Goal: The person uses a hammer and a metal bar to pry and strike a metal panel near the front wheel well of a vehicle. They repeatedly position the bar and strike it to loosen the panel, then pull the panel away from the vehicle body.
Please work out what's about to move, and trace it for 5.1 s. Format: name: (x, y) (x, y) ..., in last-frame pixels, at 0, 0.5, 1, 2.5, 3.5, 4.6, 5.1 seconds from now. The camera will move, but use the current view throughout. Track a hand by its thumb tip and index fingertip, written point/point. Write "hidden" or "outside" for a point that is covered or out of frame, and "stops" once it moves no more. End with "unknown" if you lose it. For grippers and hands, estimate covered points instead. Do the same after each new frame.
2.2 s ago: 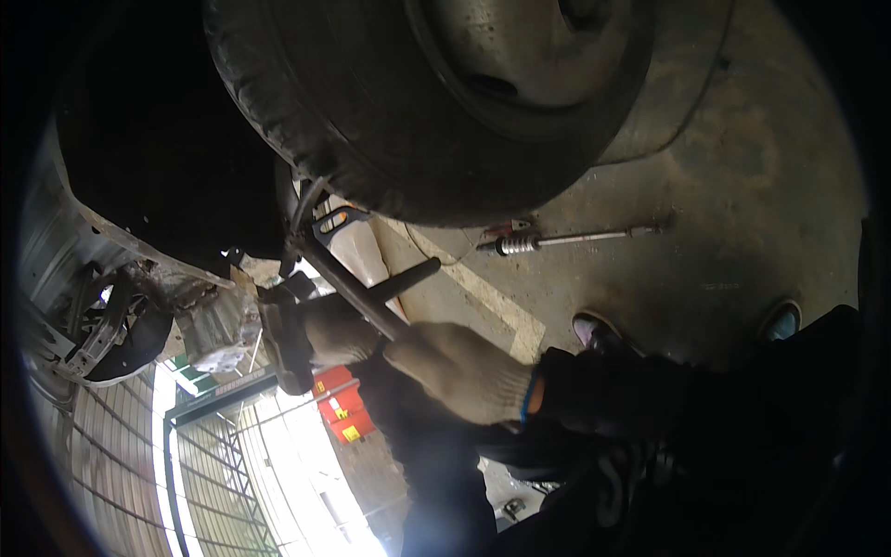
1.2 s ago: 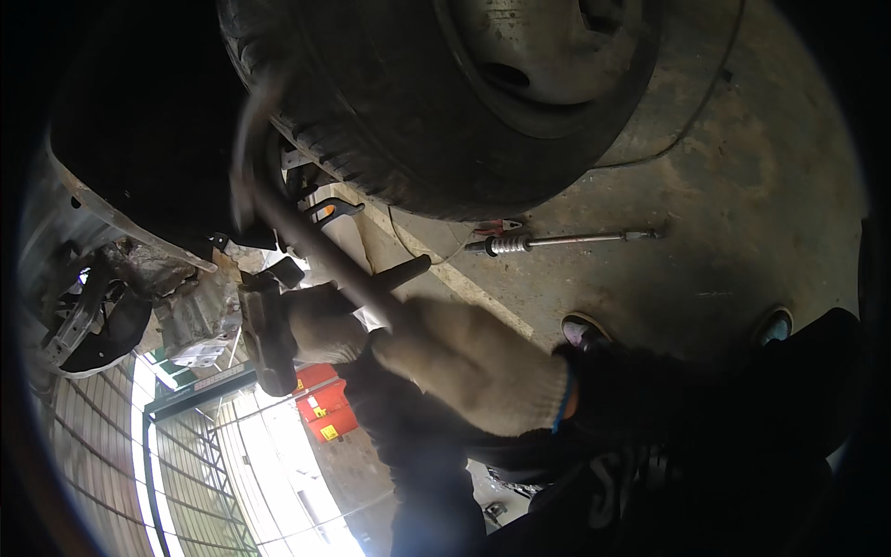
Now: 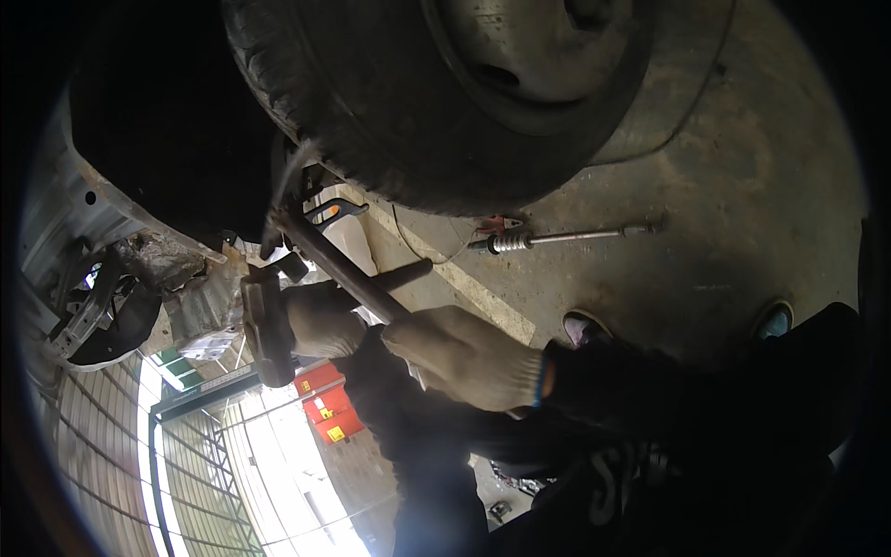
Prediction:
curved metal pick hammer: (331, 260) (336, 170) (371, 116) (458, 317) (427, 409) (434, 98) (231, 316)
wooden-handled sledgehammer: (331, 302) (368, 271) (409, 301) (367, 229) (380, 260) (456, 177) (507, 99)
left hand: (308, 280)/(311, 287) (334, 262)/(348, 255) (341, 278)/(347, 286) (306, 176)/(316, 172) (315, 200)/(318, 190) (311, 133)/(325, 130) (334, 46)/(338, 44)
right hand: (380, 359)/(388, 348) (403, 269)/(435, 282) (430, 179)/(464, 222) (430, 308)/(424, 279) (475, 336)/(479, 326) (489, 223)/(516, 175) (311, 398)/(287, 341)

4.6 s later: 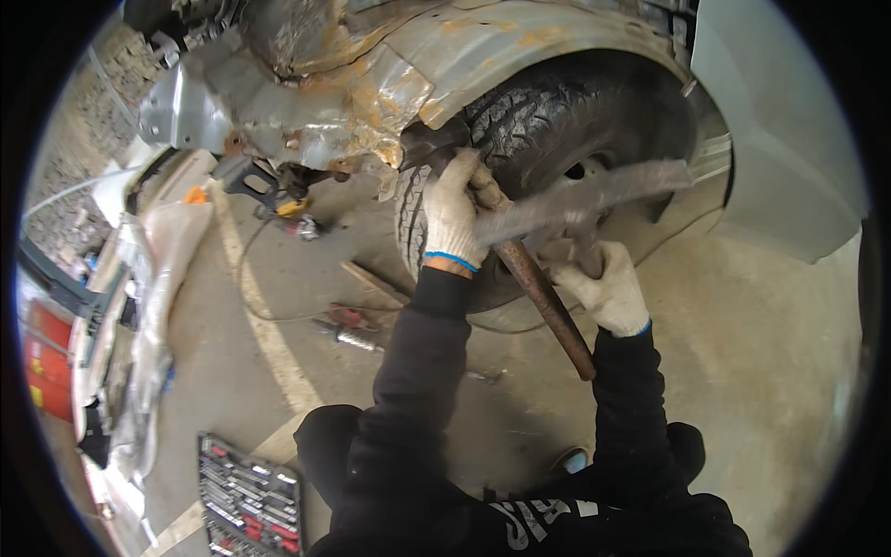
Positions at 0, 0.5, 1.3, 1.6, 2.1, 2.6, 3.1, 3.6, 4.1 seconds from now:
curved metal pick hammer: (583, 223) (554, 188) (572, 172) (534, 172) (539, 123) (117, 517) outside (428, 204) (510, 148)
wooden-handled sledgehammer: (507, 251) (563, 242) (563, 259) (567, 263) (571, 260) (578, 261) (583, 270) (590, 281) (584, 280)
left hand: (469, 153)/(473, 161) (535, 153)/(525, 149) (512, 139)/(513, 132) (517, 139)/(516, 124) (519, 140)/(514, 130) (516, 131)/(517, 133) (521, 132)/(519, 134) stops
right hand: (558, 273)/(561, 267) (565, 261)/(569, 230) (589, 231)/(594, 196) (550, 243)/(574, 223) (546, 215)/(596, 203) (391, 324)/(467, 271) (430, 308)/(481, 276) (434, 270)/(467, 239) (535, 212)/(565, 206)

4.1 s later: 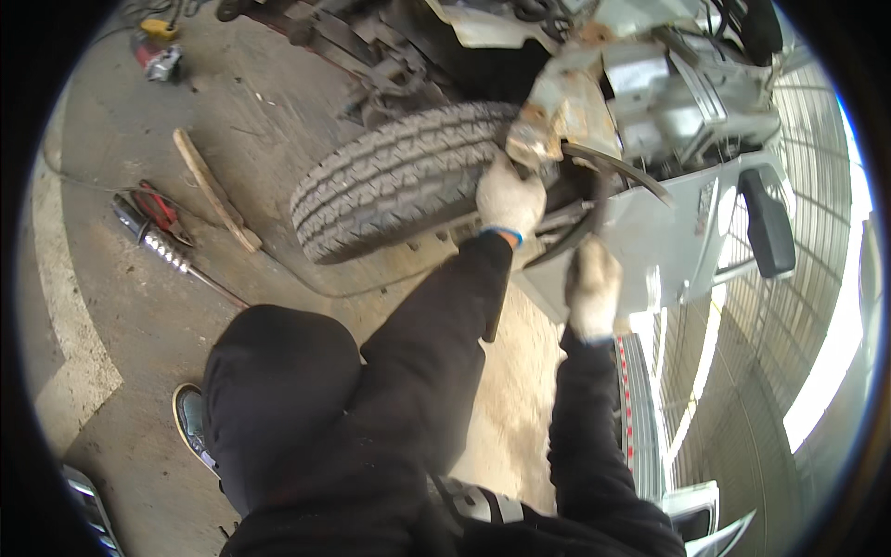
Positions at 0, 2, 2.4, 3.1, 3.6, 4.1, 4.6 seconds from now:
curved metal pick hammer: (596, 209) (575, 224) (575, 220) (718, 389) (566, 217) (613, 203) (738, 283)
right hand: (602, 250)/(593, 250) (616, 290)/(605, 280) (567, 262)/(572, 255) (628, 307)/(623, 293) (577, 259)/(576, 265) (588, 253)/(586, 248) (650, 288)/(639, 281)

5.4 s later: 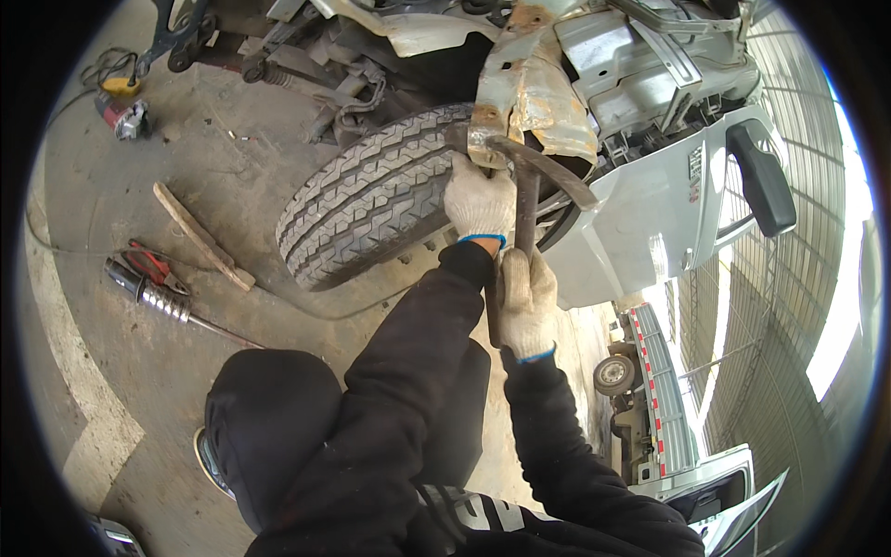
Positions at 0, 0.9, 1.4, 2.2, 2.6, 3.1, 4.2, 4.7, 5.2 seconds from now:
curved metal pick hammer: (526, 206) (570, 205) (722, 270) (580, 232) (540, 270) (509, 272) (431, 297) stops
wooden-handled sledgehammer: (493, 272) (485, 271) (486, 270) (478, 264) (458, 249) (442, 234) (423, 267) (423, 263) (433, 239)
left hand: (499, 157)/(473, 160) (497, 168)/(472, 164) (491, 166)/(472, 162) (481, 173)/(460, 166) (473, 170)/(466, 185) (462, 158)/(456, 175) (470, 141)/(470, 152) (467, 143)/(468, 151) (453, 153)/(449, 156)
right hand: (521, 276)/(509, 281) (551, 257)/(544, 262) (649, 276)/(622, 280) (548, 274)/(525, 284) (505, 276)/(483, 278) (493, 277)/(478, 290) (422, 295)/(419, 301) stops

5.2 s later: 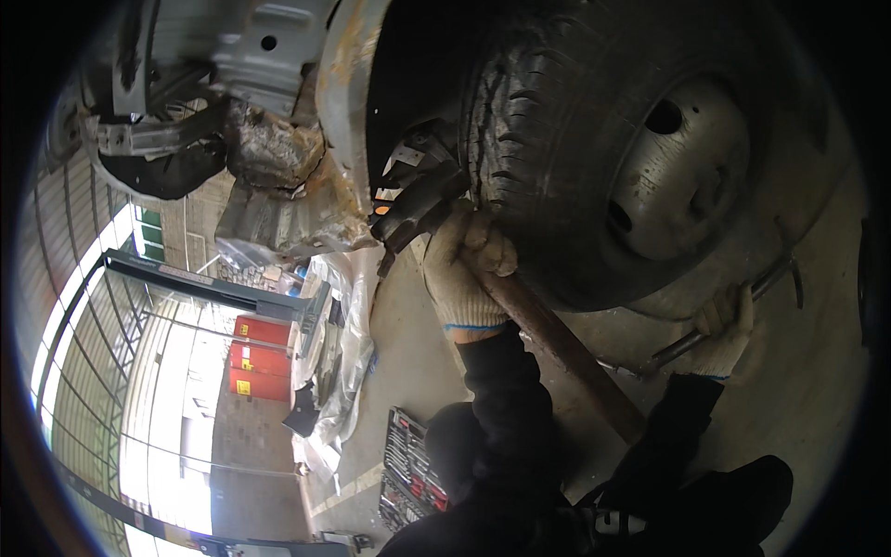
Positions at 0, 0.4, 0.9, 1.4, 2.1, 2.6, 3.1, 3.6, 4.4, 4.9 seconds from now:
curved metal pick hammer: (755, 288) (756, 276) (803, 298) (444, 210) (630, 254) (761, 358) (788, 305) (768, 310) (783, 316) (306, 240)
wooden-handled sledgehammer: (512, 295) (509, 276) (541, 251) (553, 272) (553, 278) (528, 298) (513, 349) (521, 355) (560, 263) (564, 285)
left hand: (453, 210)/(466, 205) (463, 190)/(467, 201) (461, 168)/(474, 176) (477, 163)/(466, 151) (497, 177)/(495, 174) (454, 210)/(482, 211) (445, 200)/(471, 201) (440, 192)/(467, 193) (462, 194)/(481, 202) (492, 192)/(493, 185)
right hand: (747, 283)/(736, 300) (740, 274)/(727, 288) (780, 302)/(755, 333) (480, 353)/(555, 354) (608, 344)/(626, 337) (769, 365)/(712, 395) (785, 347)/(753, 359) (765, 349)/(736, 343) (790, 344)/(758, 367) (319, 381)/(444, 363)

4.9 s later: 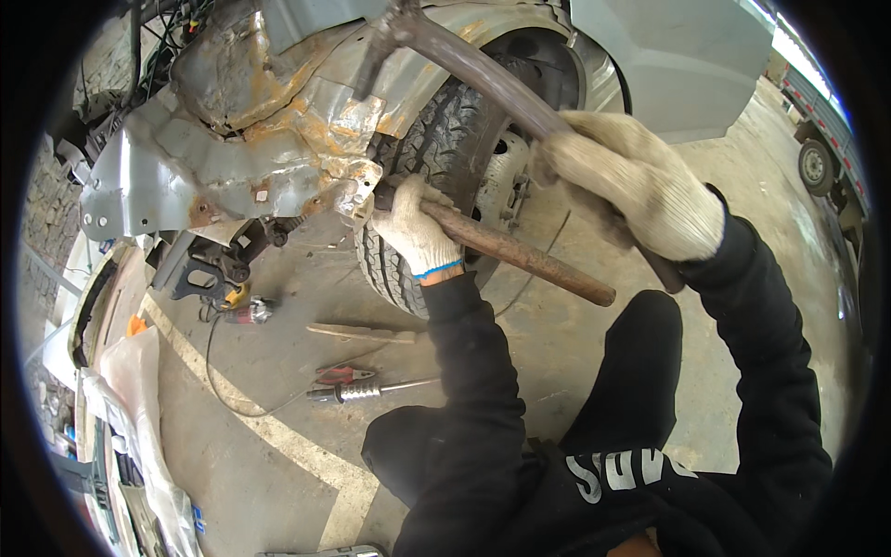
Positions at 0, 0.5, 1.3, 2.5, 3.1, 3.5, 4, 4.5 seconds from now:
curved metal pick hammer: (498, 86) (429, 129) (510, 72) (521, 64) (630, 134) (445, 144) (496, 71) (556, 64)
left hand: (416, 178)/(401, 181) (418, 175)/(405, 180) (417, 182)/(418, 185) (400, 177)/(414, 192) (410, 180)/(421, 191) (413, 182)/(410, 183) (402, 180)/(411, 195) (406, 181)/(414, 197)
right hand: (569, 148)/(563, 177) (509, 169)/(501, 175) (576, 143)/(511, 138) (576, 126)/(553, 122) (689, 14)/(617, 55) (536, 194)/(528, 194) (573, 146)/(552, 140) (595, 103)/(559, 104)

